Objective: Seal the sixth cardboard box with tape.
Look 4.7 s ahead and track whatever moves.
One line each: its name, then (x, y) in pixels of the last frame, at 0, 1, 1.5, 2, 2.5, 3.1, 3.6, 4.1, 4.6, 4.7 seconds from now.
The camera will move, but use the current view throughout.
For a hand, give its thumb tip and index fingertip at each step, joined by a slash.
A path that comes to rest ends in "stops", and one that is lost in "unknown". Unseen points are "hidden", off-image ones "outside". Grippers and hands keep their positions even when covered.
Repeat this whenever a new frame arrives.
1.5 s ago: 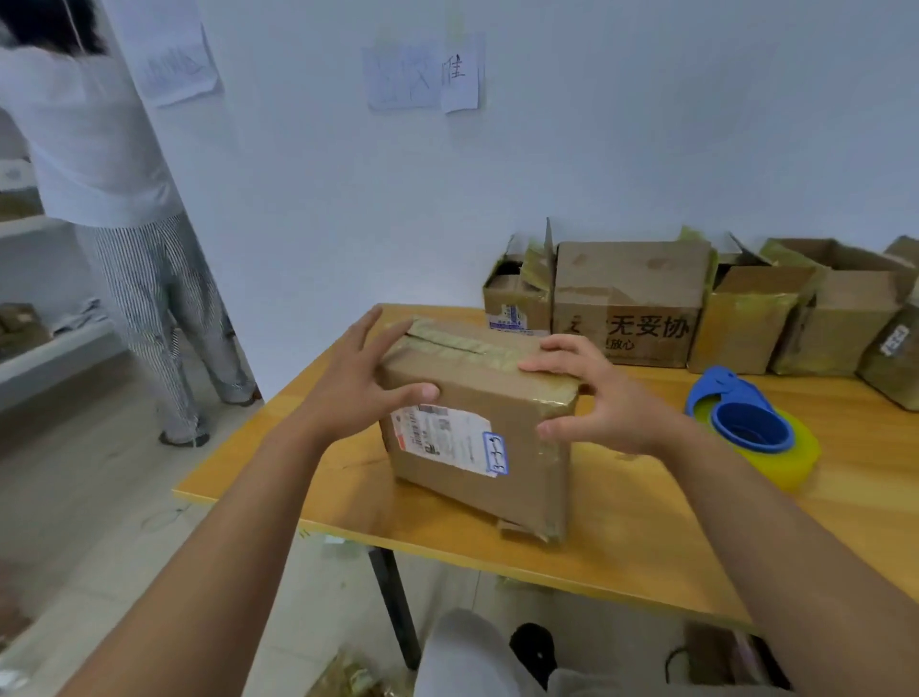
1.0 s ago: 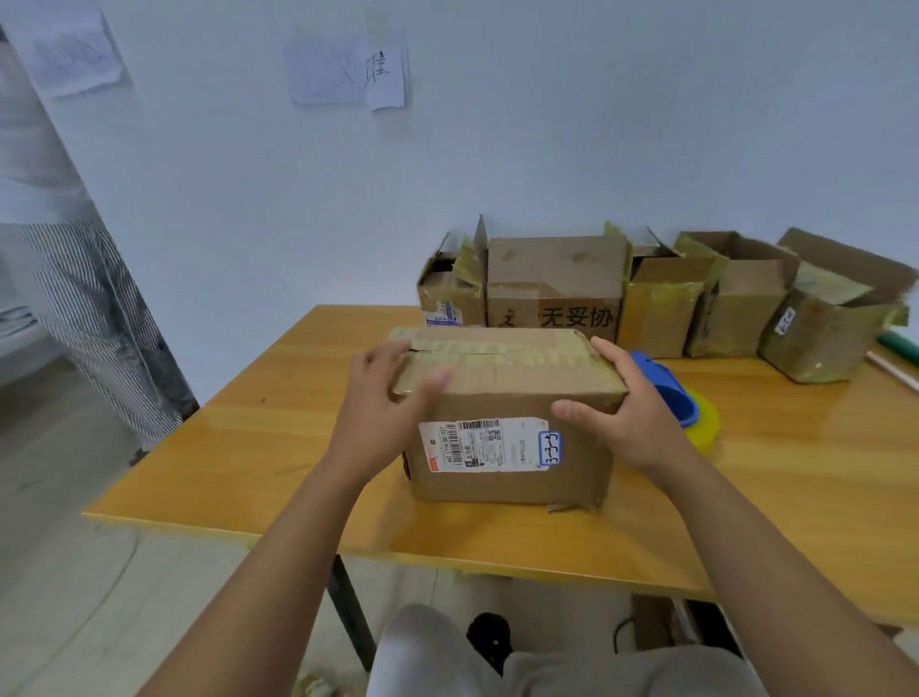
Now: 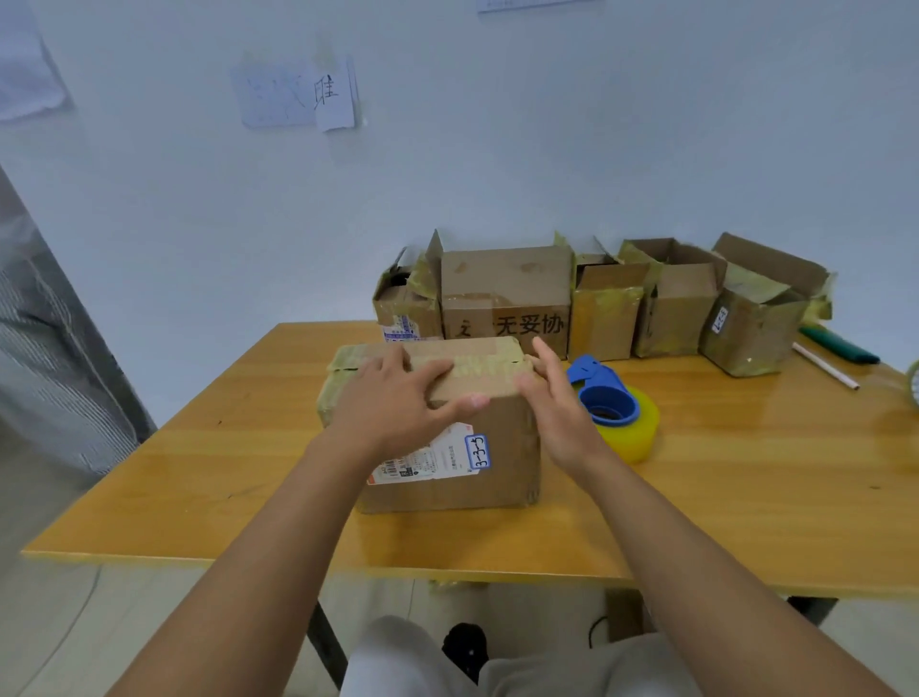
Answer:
blue tape dispenser with yellow tape roll: (613, 411) (611, 379) (473, 275) (443, 304) (447, 307) (438, 309) (408, 311) (429, 314) stops
left hand: (481, 394)/(449, 357) (481, 407)/(449, 353) (381, 305)/(395, 305) (336, 253)/(379, 302) (378, 268)/(394, 293) (366, 305)/(373, 310) (322, 318)/(330, 319) (300, 368)/(307, 371) (309, 378)/(319, 378) (310, 379)/(319, 379)
right hand: (516, 368)/(530, 339) (583, 380)/(597, 355) (522, 250)/(495, 208) (464, 272)/(468, 244) (476, 273)/(468, 250) (465, 262)/(452, 243) (415, 270)/(409, 246) (417, 268)/(403, 250) (424, 266)/(413, 256) (426, 265)/(415, 255)

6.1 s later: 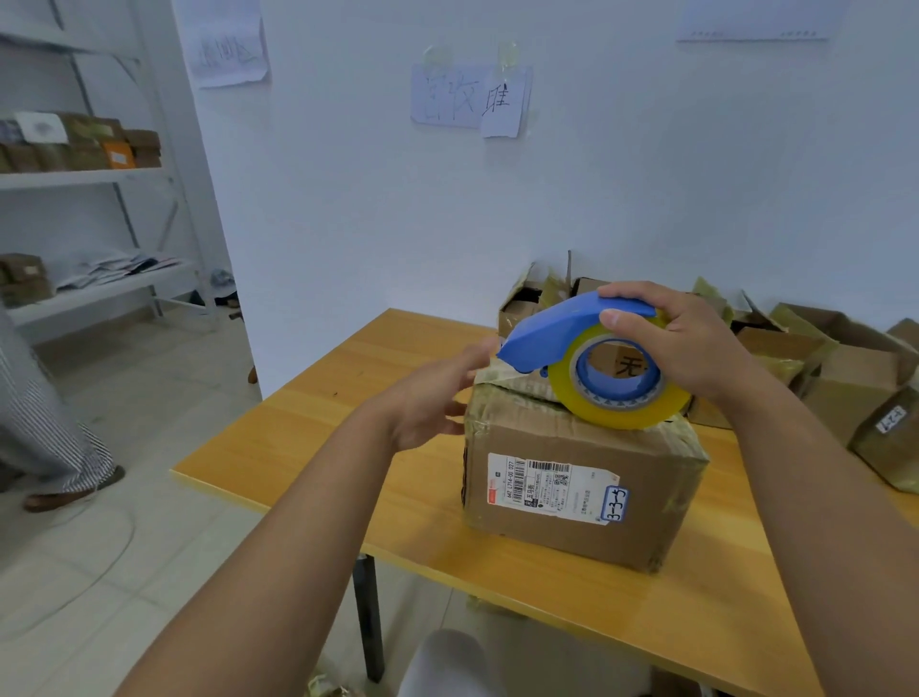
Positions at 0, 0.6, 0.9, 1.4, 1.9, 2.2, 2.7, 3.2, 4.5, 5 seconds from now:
closed cardboard box with white shipping label: (579, 466) (576, 468) (576, 466) (575, 460) (583, 461) (583, 462) (582, 456) (587, 454) (617, 469) (606, 462)
blue tape dispenser with yellow tape roll: (606, 358) (599, 355) (606, 356) (669, 368) (681, 370) (733, 386) (748, 400) (827, 451) (859, 584) (834, 558)
left hand: (498, 342)/(511, 360) (553, 448)/(501, 360) (553, 446)/(500, 362) (554, 443)/(511, 356) (591, 455)/(531, 399) (593, 455)/(537, 373) (653, 483)/(600, 385) (662, 475)/(602, 387) (718, 444)/(675, 431) (684, 440)/(672, 426)
right hand: (605, 310)/(597, 293) (599, 305)/(586, 291) (605, 298)/(591, 293) (678, 310)/(661, 301) (695, 310)/(674, 302) (744, 324)/(722, 311) (762, 343)/(738, 325) (844, 392)/(822, 376) (852, 535)/(838, 515) (819, 489)/(821, 499)

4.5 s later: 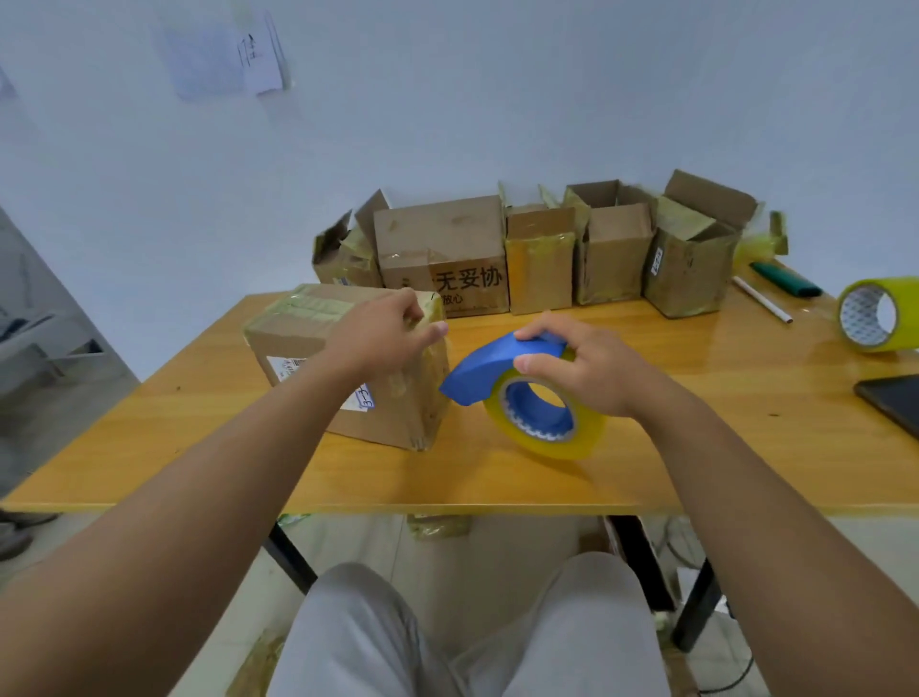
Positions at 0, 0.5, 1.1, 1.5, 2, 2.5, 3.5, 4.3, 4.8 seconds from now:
closed cardboard box with white shipping label: (352, 366) (349, 364) (361, 353) (355, 352) (347, 353) (349, 354) (341, 349) stops
blue tape dispenser with yellow tape roll: (531, 394) (535, 382) (494, 377) (494, 378) (493, 377) (494, 378) (367, 246) (353, 268) (382, 251)
left hand: (445, 321)/(419, 321) (427, 327)/(416, 318) (380, 364)/(369, 328) (380, 377)/(372, 325) (370, 360)/(350, 315) (357, 357)/(357, 325) (294, 271)/(341, 314) (306, 279)/(314, 279) (264, 287)/(276, 293)
right hand: (517, 357)/(515, 346) (512, 331)/(523, 339) (483, 352)/(504, 333) (488, 357)/(511, 338) (485, 352)/(511, 334) (486, 354)/(511, 336) (391, 208)/(393, 180) (375, 222)/(366, 199) (391, 198)/(374, 173)

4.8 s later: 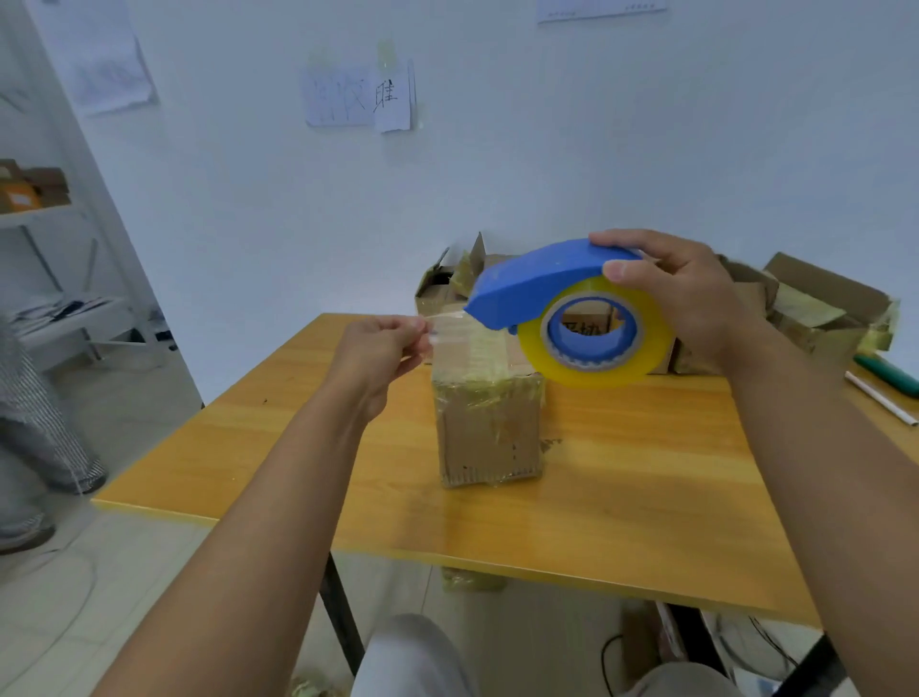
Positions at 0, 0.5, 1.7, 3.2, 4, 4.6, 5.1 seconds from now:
closed cardboard box with white shipping label: (487, 395) (487, 395) (482, 396) (487, 378) (491, 378) (496, 378) (499, 378)
blue tape dispenser with yellow tape roll: (582, 312) (595, 357) (568, 371) (593, 398) (649, 430) (621, 426) (625, 417)
left hand: (420, 324)/(433, 331) (441, 361)/(422, 354) (458, 396)/(459, 374) (459, 380)/(472, 363) (499, 390)/(503, 351) (495, 386)/(504, 350) (497, 377)/(509, 349)
right hand: (606, 263)/(591, 237) (608, 309)/(596, 283) (568, 324)/(562, 301) (616, 372)/(605, 341) (658, 414)/(656, 380) (588, 388)/(590, 381) (625, 382)/(642, 368)

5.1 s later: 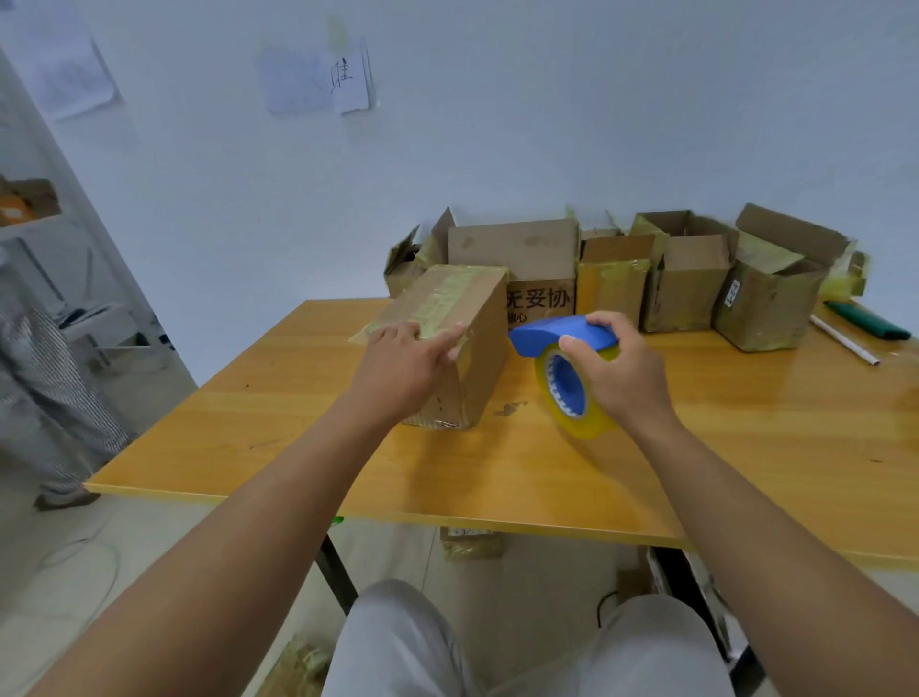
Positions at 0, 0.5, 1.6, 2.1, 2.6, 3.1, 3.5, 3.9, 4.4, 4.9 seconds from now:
closed cardboard box with white shipping label: (448, 342) (445, 343) (427, 346) (426, 348) (425, 350) (425, 351) (422, 352) (418, 353) (416, 358) (403, 362)
blue tape dispenser with yellow tape roll: (570, 371) (554, 389) stops
left hand: (448, 342)/(461, 315) (485, 328)/(465, 335) (467, 346)/(456, 324) (457, 348)/(440, 333) (452, 338)/(447, 329) (448, 325)/(438, 352) (453, 343)/(440, 332) (459, 344)/(440, 336) (437, 347)/(441, 324) (453, 335)/(437, 322)
right hand: (567, 337)/(584, 323) (548, 369)/(570, 351) (548, 372)/(574, 353) stops

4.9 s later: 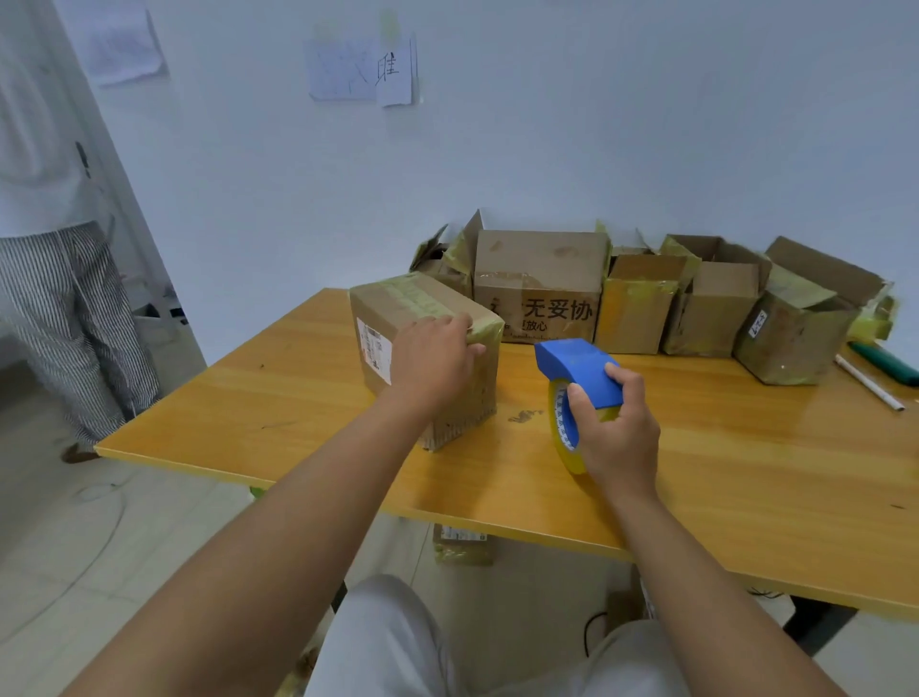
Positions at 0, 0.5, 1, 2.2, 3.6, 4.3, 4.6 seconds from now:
closed cardboard box with white shipping label: (427, 358) (427, 358) (427, 358) (428, 353) (408, 360) (411, 359) (447, 357)
left hand: (480, 336)/(464, 321) (460, 355)/(462, 334) (466, 346)/(466, 328) (456, 352)/(463, 332) (471, 353)/(462, 329) (478, 343)/(466, 322) (464, 359)/(462, 323)

